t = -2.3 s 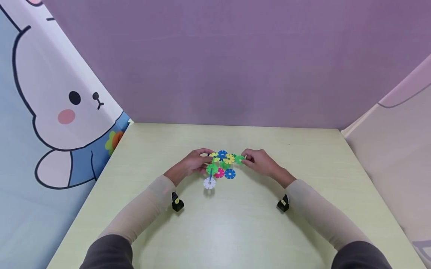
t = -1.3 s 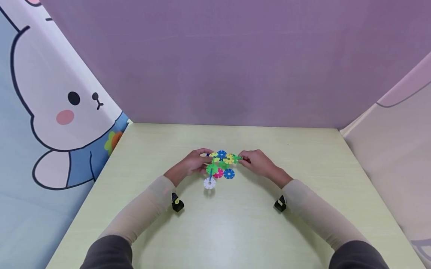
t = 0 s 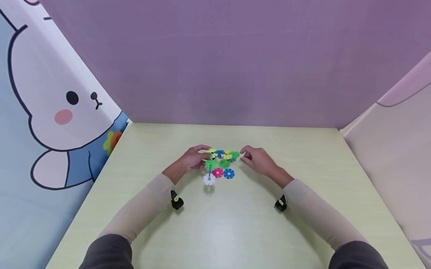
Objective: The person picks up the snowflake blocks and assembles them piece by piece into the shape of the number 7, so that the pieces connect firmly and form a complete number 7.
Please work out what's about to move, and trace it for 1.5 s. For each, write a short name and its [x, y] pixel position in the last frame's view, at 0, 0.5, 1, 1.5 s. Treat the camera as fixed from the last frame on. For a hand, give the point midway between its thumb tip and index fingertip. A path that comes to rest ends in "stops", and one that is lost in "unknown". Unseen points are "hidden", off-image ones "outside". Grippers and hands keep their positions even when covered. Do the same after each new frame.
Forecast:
right hand: [239, 157] [236, 169] [230, 173] [229, 174]

